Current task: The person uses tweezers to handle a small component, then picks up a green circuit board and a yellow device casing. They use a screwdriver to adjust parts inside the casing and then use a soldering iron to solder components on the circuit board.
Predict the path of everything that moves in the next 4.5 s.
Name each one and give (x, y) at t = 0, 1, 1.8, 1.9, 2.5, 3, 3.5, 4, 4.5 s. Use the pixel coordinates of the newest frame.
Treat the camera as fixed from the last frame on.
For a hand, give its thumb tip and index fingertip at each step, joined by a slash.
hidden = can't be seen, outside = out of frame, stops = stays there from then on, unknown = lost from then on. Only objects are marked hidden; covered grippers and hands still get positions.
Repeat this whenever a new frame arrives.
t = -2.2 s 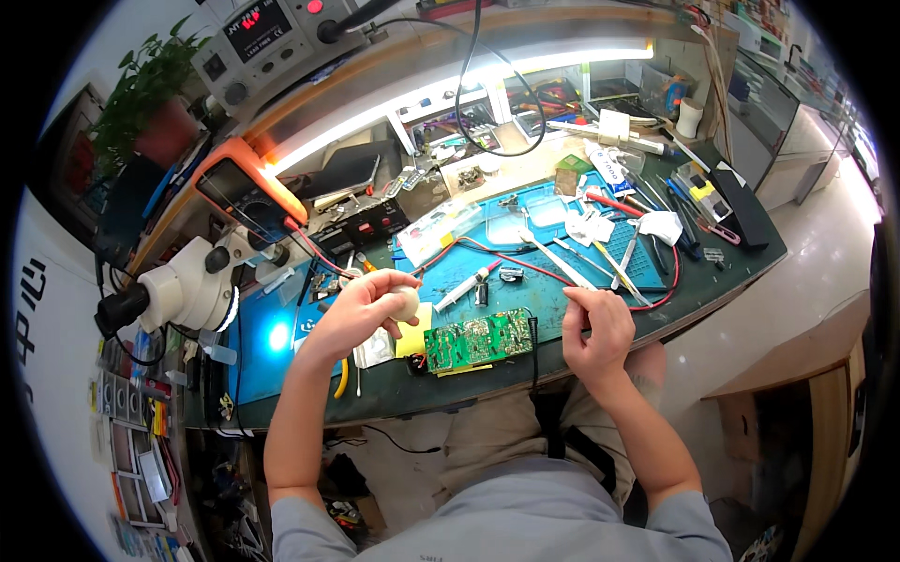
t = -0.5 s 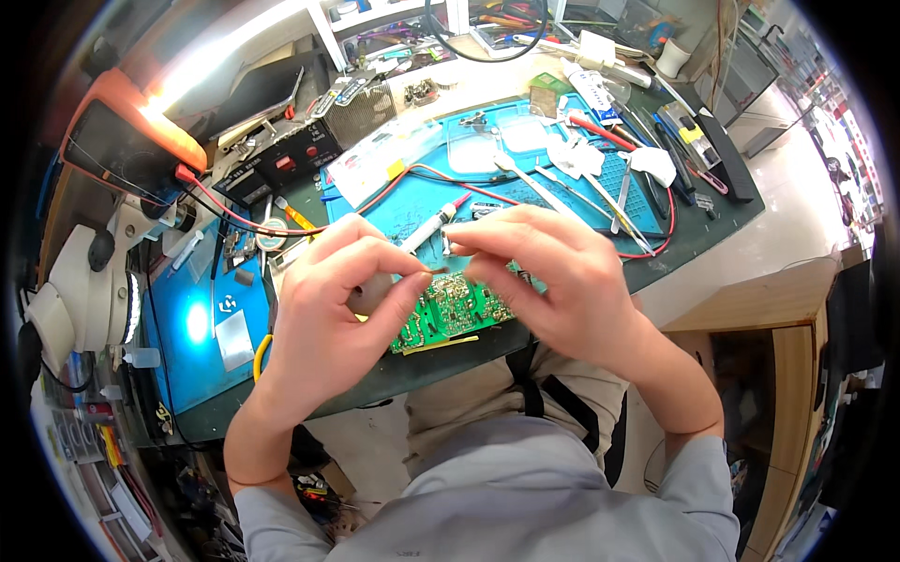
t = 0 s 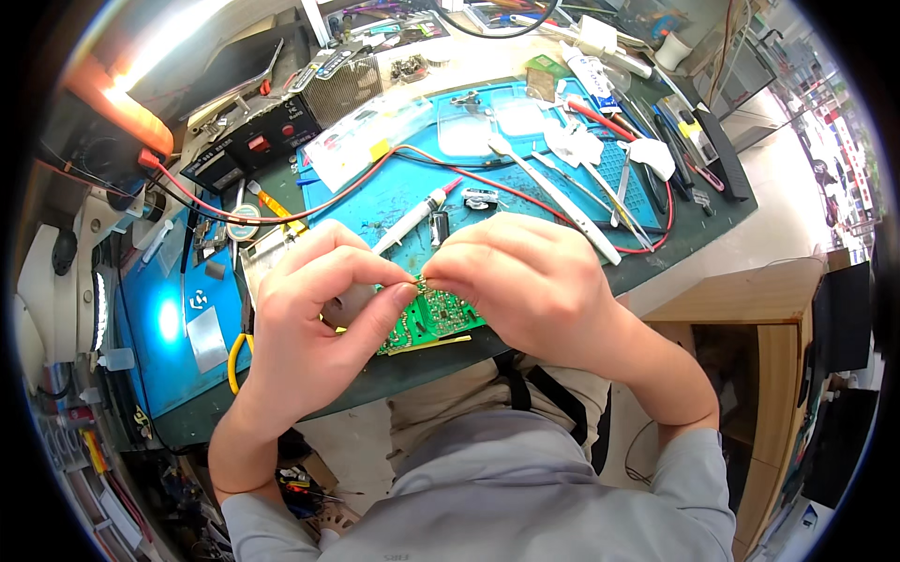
green circuit board: (429, 315) (441, 295) (440, 292) (440, 292) (440, 292) (457, 285) (452, 297) stops
white desoldering wick spool: (349, 303) (330, 254) (322, 245) (321, 243) (317, 238) stops
yellow and blue soldering iron: hidden hidden hidden hidden hidden (771, 177) (691, 319) (687, 306) (692, 298)
left hand: (398, 295)/(392, 287) (372, 241)/(362, 231) (325, 230)/(312, 201) (331, 226)/(319, 196) (334, 243)/(316, 189) (436, 351)/(411, 258) (434, 363)/(391, 289) (227, 311)/(236, 269) (226, 357)/(227, 329)
right hand: (457, 292)/(448, 268) (509, 309)/(490, 231) outside unknown

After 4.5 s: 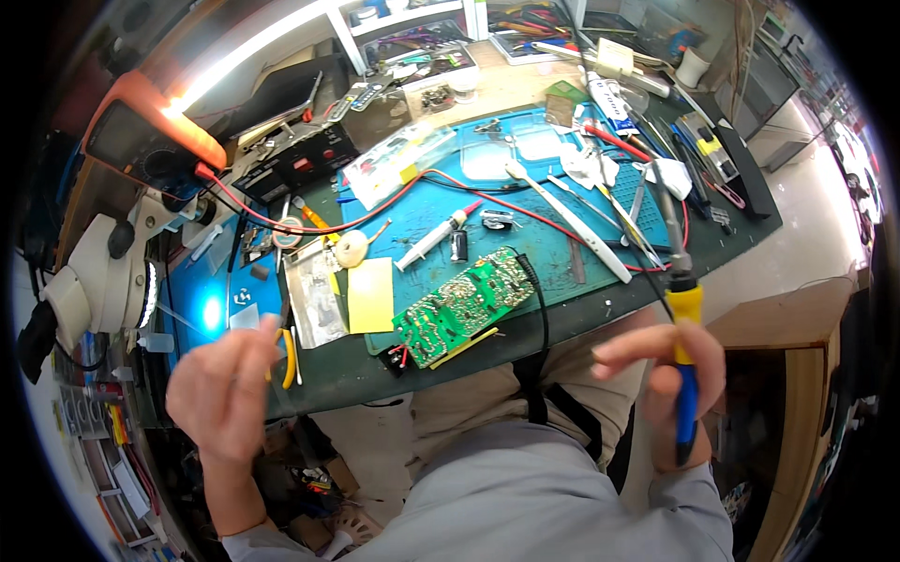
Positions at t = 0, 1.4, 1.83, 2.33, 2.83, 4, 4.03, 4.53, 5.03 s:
green circuit board: (464, 305) (464, 305) (464, 305) (464, 305) (469, 307) (479, 301) stops
yellow and blue soldering iron: (685, 309) (570, 393) (600, 357) (626, 365) (632, 375) (604, 362) (604, 362) (586, 371) (583, 371)
thin solder wire: (190, 326) (333, 384) (321, 324) (305, 262) (308, 255) (324, 240) (325, 239) (322, 242) (319, 245)
left hand: (259, 342)/(262, 316) (452, 437)/(475, 429) (436, 389)/(451, 384) (422, 304)/(420, 292) (416, 323)/(417, 309) (453, 321)/(456, 305) (452, 320)/(455, 305) (444, 326)/(449, 314) (444, 325)/(452, 312)
right hand: (652, 416)/(642, 329) (529, 432)/(508, 420) (551, 425)/(556, 372) (612, 411)/(622, 346) (626, 381)/(622, 356) (600, 357)/(599, 348) (601, 358)/(599, 349) (581, 366)/(581, 354) (579, 371)/(580, 354)

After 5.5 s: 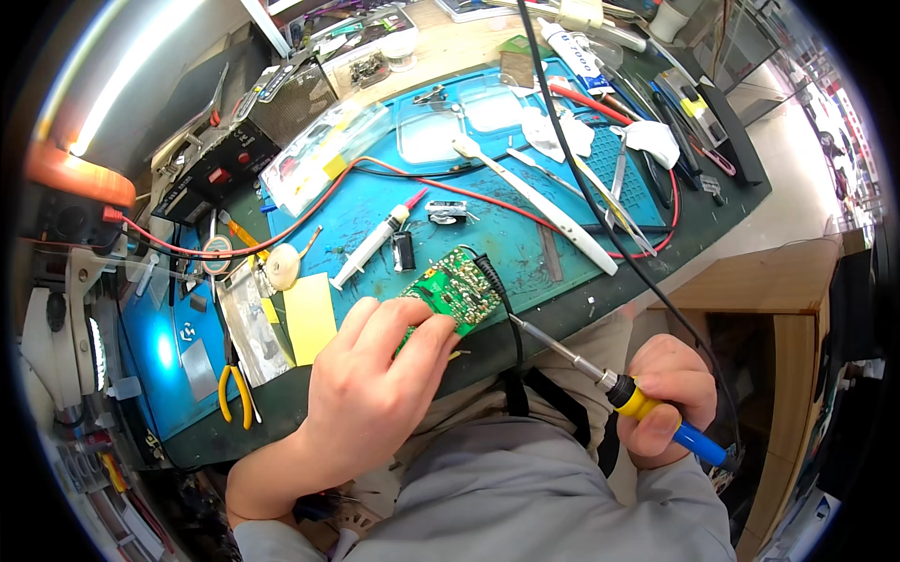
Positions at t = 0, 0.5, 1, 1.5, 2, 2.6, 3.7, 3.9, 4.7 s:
yellow and blue soldering iron: (637, 403) (664, 416) (667, 417) (662, 409) (655, 400) (648, 393) (582, 374) (579, 372) (580, 361)
thin solder wire: (225, 287) (200, 308) (205, 312) (197, 285) (172, 260) (171, 253) (216, 272) (221, 269) (224, 268)
left hand: (433, 346)/(442, 325) (426, 353)/(450, 320) (431, 341)/(449, 328) (425, 323)/(430, 314) (391, 291)/(397, 272) (335, 223)/(334, 197) (416, 371)/(412, 353) stops
right hand: (638, 419)/(643, 380) (665, 420)/(666, 396) (666, 415)/(671, 398) (663, 408)/(667, 390) (648, 396)/(658, 381) (642, 395)/(652, 374) (578, 371)/(572, 355) (574, 369)/(567, 356) (576, 351)/(568, 338)

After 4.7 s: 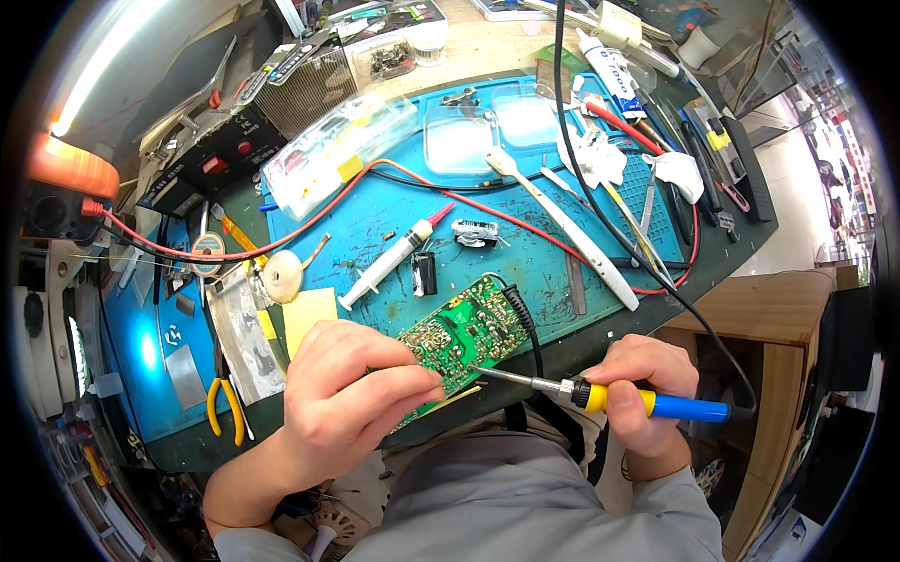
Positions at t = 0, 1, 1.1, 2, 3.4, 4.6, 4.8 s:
yellow and blue soldering iron: (599, 398) (600, 398) (602, 401) (598, 404) (598, 400) (606, 392) (615, 378)
thin solder wire: (218, 278) (220, 279) (220, 279) (223, 279) (181, 296) (151, 349) (159, 347)
left hand: (429, 395)/(428, 379) (433, 394)/(432, 378) (434, 397)/(434, 378) (434, 392)/(433, 376) (398, 404)/(387, 388) (285, 433)/(280, 420) (254, 400)/(256, 385)
right hand: (596, 387)/(590, 375) (598, 390)/(592, 377) (599, 391)/(593, 378) (594, 400)/(589, 381) (595, 394)/(589, 374) (610, 383)/(594, 369) (636, 356)/(605, 358)

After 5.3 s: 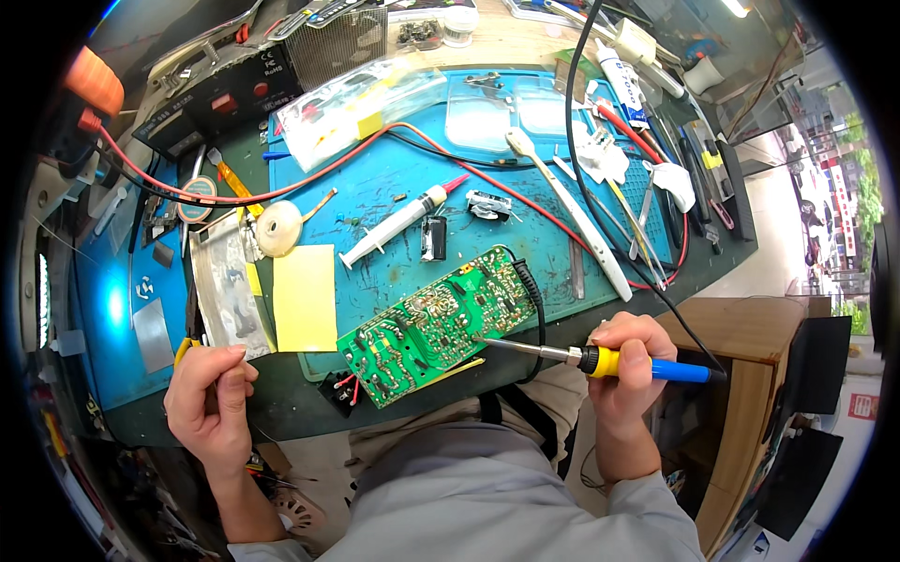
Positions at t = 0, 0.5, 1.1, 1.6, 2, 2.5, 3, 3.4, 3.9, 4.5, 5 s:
yellow and blue soldering iron: (606, 362) (608, 363) (608, 364) (605, 370) (607, 367) (593, 370) (577, 370) (574, 373) (581, 367) (611, 363) (627, 346)
thin solder wire: (141, 302) (148, 304) (148, 306) (148, 307) (146, 311) (230, 392) stops
long metal tweezers: (637, 230) (637, 230) (637, 230) (637, 230) (637, 230) (637, 230) (637, 230) (637, 230) (539, 244) (240, 302) (135, 304)
left hand: (237, 365)/(236, 350) (243, 365)/(240, 352) (241, 365)/(245, 347) (241, 364)/(245, 348) (239, 375)/(237, 362) (161, 275)/(155, 245) (607, 211)/(636, 199) (622, 202)/(630, 202) (612, 197)/(620, 200) (247, 301)/(213, 185) (145, 340)/(136, 326)
right hand: (627, 343)/(594, 341) (629, 345)/(596, 342) (630, 347)/(597, 343) (626, 356)/(595, 347) (628, 356)/(595, 347) (601, 357)/(584, 351) (587, 357)/(570, 351) (579, 361)/(570, 352) (595, 352)/(577, 347) (628, 349)/(602, 341) (647, 332)/(619, 327)

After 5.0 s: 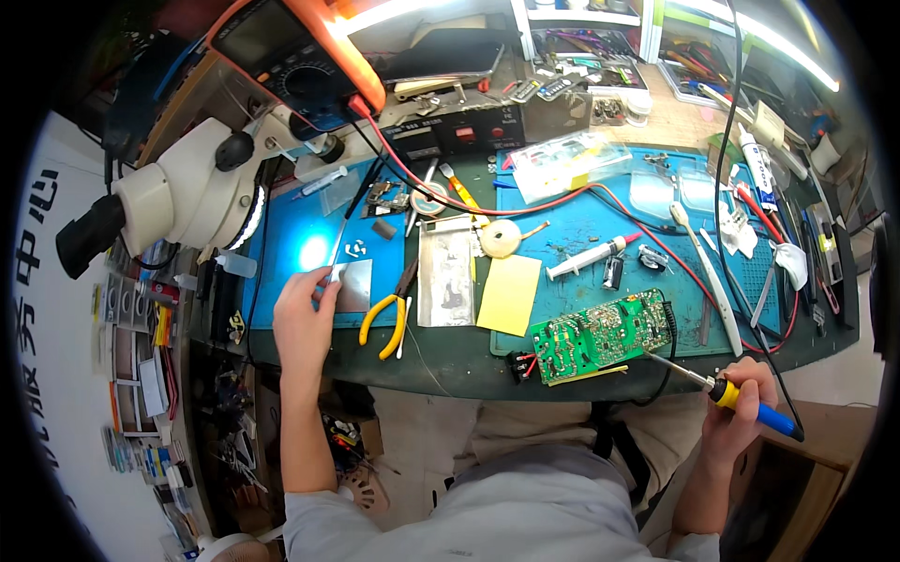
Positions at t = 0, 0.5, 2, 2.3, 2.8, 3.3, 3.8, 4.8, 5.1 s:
yellow and blue soldering iron: (730, 396) (736, 395) (791, 433) (707, 395) (704, 391) (699, 403) stops
long metal tweezers: (336, 256) (331, 284) hidden (343, 286) stops
flat metal scalpel: (762, 296) (762, 296) hidden (597, 340) (602, 357) stops
left hand: (334, 287)/(328, 273) (342, 231)/(329, 236) (700, 261)/(710, 256) (520, 354)/(568, 325) (526, 382)/(573, 355) stops
right hand: (747, 385)/(728, 379) (757, 383)/(737, 378) (812, 426)/(785, 411) (714, 388)/(703, 374) (712, 379)/(697, 371) (701, 394)/(694, 381) stops

